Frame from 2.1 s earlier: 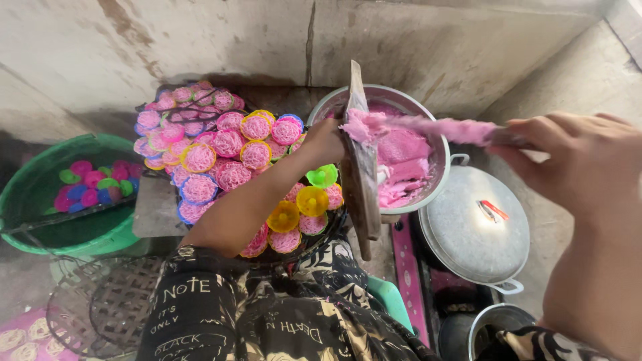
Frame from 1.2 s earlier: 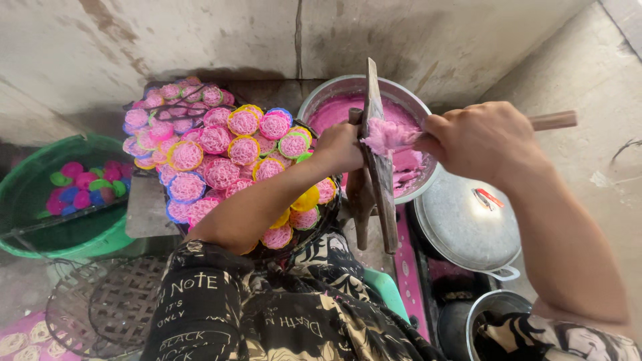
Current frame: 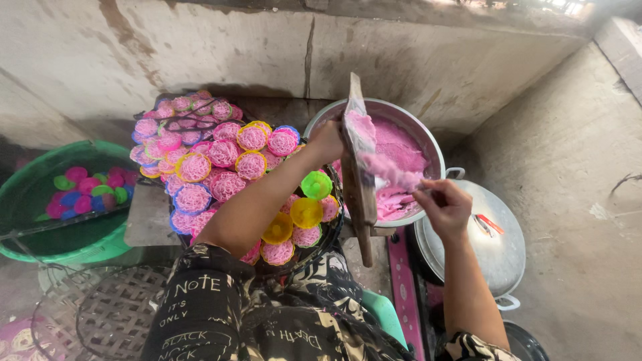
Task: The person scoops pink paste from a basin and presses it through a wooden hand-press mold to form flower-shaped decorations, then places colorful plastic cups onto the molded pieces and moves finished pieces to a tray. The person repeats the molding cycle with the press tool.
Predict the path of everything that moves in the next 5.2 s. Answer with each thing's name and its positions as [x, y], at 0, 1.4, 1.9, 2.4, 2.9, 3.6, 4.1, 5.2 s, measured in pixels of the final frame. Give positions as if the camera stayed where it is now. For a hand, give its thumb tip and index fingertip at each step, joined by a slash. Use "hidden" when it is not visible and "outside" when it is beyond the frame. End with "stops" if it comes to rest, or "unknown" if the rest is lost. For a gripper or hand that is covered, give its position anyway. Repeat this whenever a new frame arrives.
wooden press half with barrel: [359, 145] [316, 140] [323, 195] [331, 196] [348, 197] [388, 201] [365, 192] [373, 185]
wooden press half with plunger: [354, 201] [376, 229] [434, 157] [370, 174] [427, 142] [434, 164] [401, 166] [408, 160]
wooden spatula: [406, 179] hidden hidden [404, 212] stops
left hand: [355, 147]/[351, 139] [348, 181]/[361, 153] [323, 220]/[325, 196] [324, 221]/[319, 203] [319, 165]/[346, 73] [303, 82]/[340, 71] [273, 89]/[301, 85] [287, 64]/[338, 65]
right hand: [418, 185]/[426, 180] [416, 210]/[356, 217] [414, 229]/[462, 141] [358, 244]/[383, 180] [484, 255]/[384, 239] [506, 210]/[441, 231] [463, 209]/[425, 211] [481, 210]/[428, 220]

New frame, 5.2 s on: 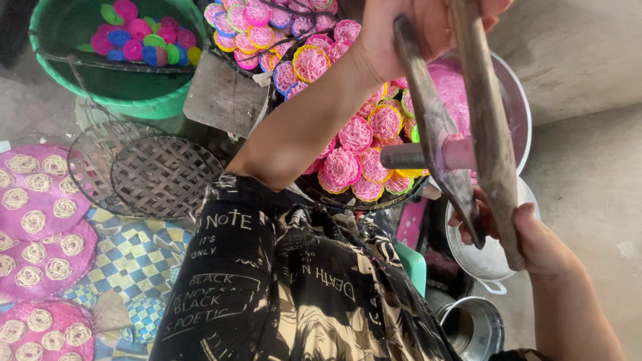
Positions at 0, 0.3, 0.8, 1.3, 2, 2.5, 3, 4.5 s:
wooden press half with barrel: [439, 146] [454, 150] [437, 142] [425, 141] [425, 127] hidden hidden hidden
wooden press half with plunger: [492, 135] [497, 146] [465, 140] [447, 143] [451, 123] [326, 115] [323, 116] [336, 123]
left hand: outside outside outside outside/[422, 4] [432, 148]/[437, 113] [331, 149]/[337, 97] [336, 144]/[340, 104] [343, 156]/[348, 110]
right hand: [532, 210]/[466, 196] [529, 192]/[485, 195] [495, 181]/[473, 199] [476, 190]/[462, 203] [467, 180]/[438, 178] [374, 175]/[392, 158] [383, 170]/[388, 174] [389, 166]/[391, 162]

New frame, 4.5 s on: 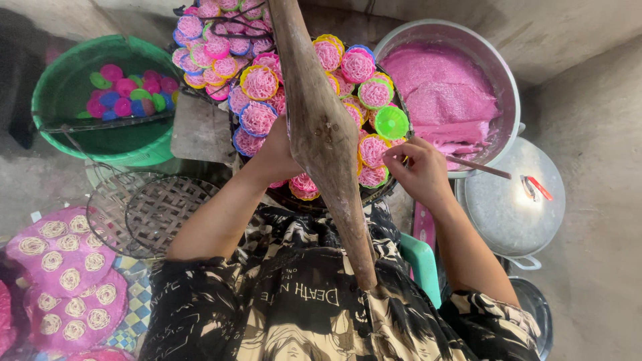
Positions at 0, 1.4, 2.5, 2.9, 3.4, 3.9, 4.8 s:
wooden press half with barrel: hidden [461, 145] [266, 76] [262, 91] [273, 100] [291, 108] [247, 60]
wooden press half with plunger: [321, 130] [523, 154] [390, 121] [384, 130] [392, 138] [381, 151] [376, 121]
wooden spatula: [467, 163] hidden [438, 172] [414, 185] [414, 190] [476, 170] [387, 133]
left hand: [334, 160]/[330, 114] [426, 162]/[421, 153] [322, 99]/[319, 71] [316, 123]/[312, 98] [330, 132]/[326, 102] [338, 127]/[341, 102] [316, 91]/[298, 66]
right hand: [387, 160]/[389, 156] [502, 145]/[572, 81] [433, 172]/[435, 175] [398, 182]/[404, 183] [395, 187]/[395, 183] [488, 183]/[487, 179] [353, 140]/[357, 141]

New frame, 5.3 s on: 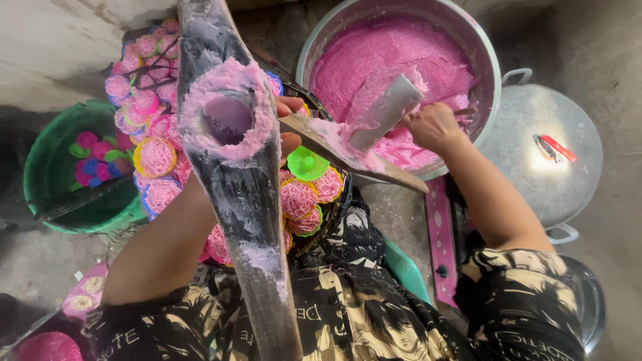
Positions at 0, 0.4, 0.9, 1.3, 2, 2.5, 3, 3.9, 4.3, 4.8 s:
wooden press half with barrel: [232, 128] [215, 137] [230, 127] [374, 108] [395, 100] [400, 99] [395, 109] [391, 78] [383, 67] [385, 68]
wooden press half with plunger: [351, 150] [341, 155] [347, 160] [394, 147] [374, 148] [383, 150] [375, 157] [416, 140] [406, 136] [394, 156]
wooden spatula: [431, 117] [405, 138] [432, 140] [520, 65] [501, 108] [521, 90] [514, 105] [483, 78] [463, 79] [473, 67]
left hand: [291, 145]/[280, 116] [282, 154]/[270, 126] [289, 156]/[286, 126] [370, 125]/[363, 109] [381, 110]/[380, 90] [389, 109]/[384, 95] [380, 115]/[376, 102] [389, 84]/[387, 70] [377, 76]/[373, 63] [375, 81]/[379, 70]
right hand: [418, 123]/[419, 128] [387, 145]/[385, 138] [437, 141]/[438, 145] [550, 85]/[532, 74] [467, 112]/[444, 97] [550, 106]/[571, 84] [438, 124]/[440, 113] [497, 98]/[517, 84] [468, 95]/[483, 80] [481, 87]/[491, 76]

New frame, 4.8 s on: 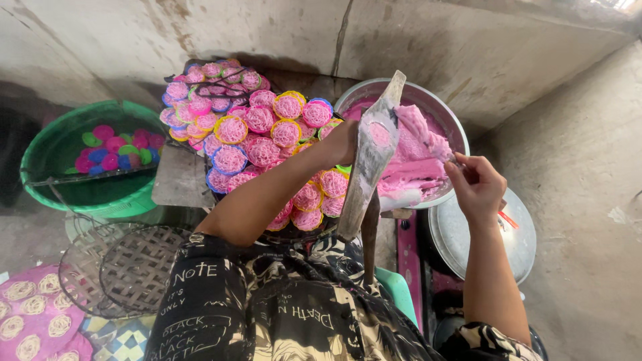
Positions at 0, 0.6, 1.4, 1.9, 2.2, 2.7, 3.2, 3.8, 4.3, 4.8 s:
wooden press half with barrel: [375, 142] [348, 100] [362, 155] [389, 127] [415, 194] [428, 166] [405, 164] [406, 167] [398, 173] [345, 116]
wooden press half with plunger: [373, 216] [403, 192] [443, 130] [443, 117] [526, 151] [480, 143] [444, 147] [436, 155] [427, 166] [360, 103]
wooden spatula: [443, 153] hidden hidden [431, 203] stops
left hand: [366, 151]/[370, 143] [392, 127]/[396, 92] [345, 176]/[346, 164] [383, 150]/[372, 134] [406, 117]/[454, 10] [383, 34]/[420, 32] [347, 41]/[379, 46] [349, 44]/[368, 55] [339, 52]/[360, 68] [19, 125]/[82, 106]
right hand: [448, 168]/[456, 162] [459, 182]/[396, 177] [408, 203]/[467, 130] [457, 188]/[429, 127] [556, 256]/[430, 244] [523, 187]/[459, 197] [481, 195]/[441, 191] [474, 208]/[449, 208] [459, 218]/[439, 210] [389, 143]/[386, 146]

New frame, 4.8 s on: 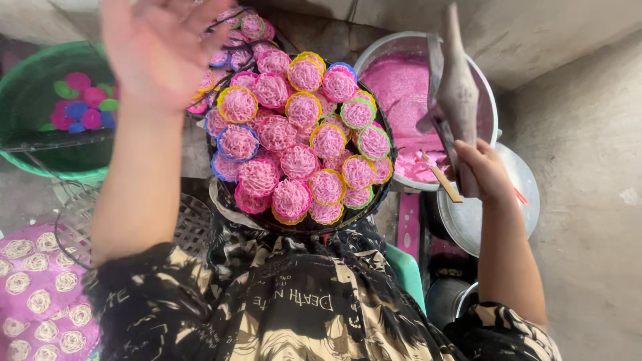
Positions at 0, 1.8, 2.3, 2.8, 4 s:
wooden press half with barrel: [435, 105] hidden hidden hidden [475, 174]
wooden press half with plunger: [458, 98] hidden hidden hidden [465, 161]
dark woven bamboo tray: [55, 145] [214, 100] [218, 97] [188, 99] [240, 37]
bunch of colorful plastic cups: [82, 103] [235, 64] [237, 57] [213, 58] [363, 95]
left hand: outside [223, 122]/[212, 119] [221, 135]/[211, 127] [185, 152]/[175, 141] [155, 47]/[174, 21]

